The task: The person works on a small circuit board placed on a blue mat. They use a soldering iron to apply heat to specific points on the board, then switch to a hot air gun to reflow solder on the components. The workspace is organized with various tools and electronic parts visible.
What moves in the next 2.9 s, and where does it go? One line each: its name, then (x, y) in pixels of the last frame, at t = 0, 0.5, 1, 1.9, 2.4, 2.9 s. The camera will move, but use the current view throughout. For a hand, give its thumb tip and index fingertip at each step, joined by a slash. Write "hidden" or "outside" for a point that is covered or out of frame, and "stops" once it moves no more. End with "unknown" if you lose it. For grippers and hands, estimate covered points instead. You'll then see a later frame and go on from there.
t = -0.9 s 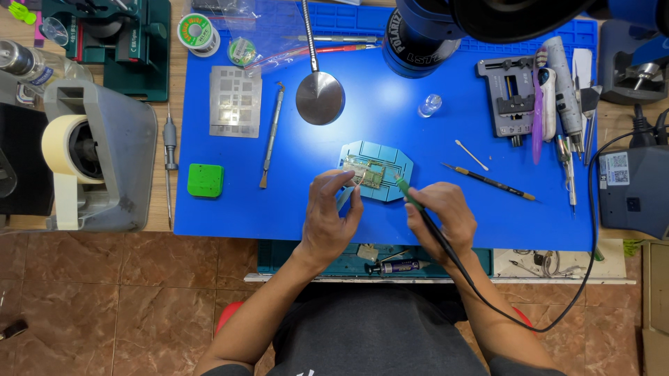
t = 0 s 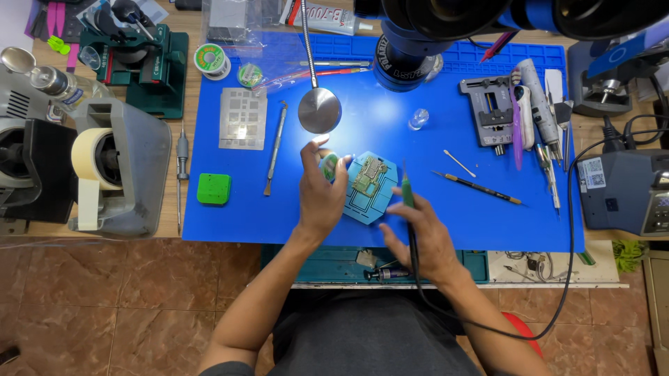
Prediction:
green-handled soldering iron: (408, 196) (410, 174) (408, 174) (397, 204) (417, 198) (622, 250)
small solder wick spool: (328, 166) (324, 201) (334, 208) (349, 202) (353, 204) (348, 208)
left hand: (340, 163)/(325, 140) (332, 196)/(319, 173) (343, 201)/(333, 179) (362, 197)/(358, 177) (361, 199)/(356, 178) (360, 202)/(350, 182)
right hand: (379, 226)/(387, 205) (381, 216)/(389, 182) (374, 229)/(389, 182) (398, 219)/(400, 205) (422, 212)/(420, 199) (667, 263)/(635, 256)

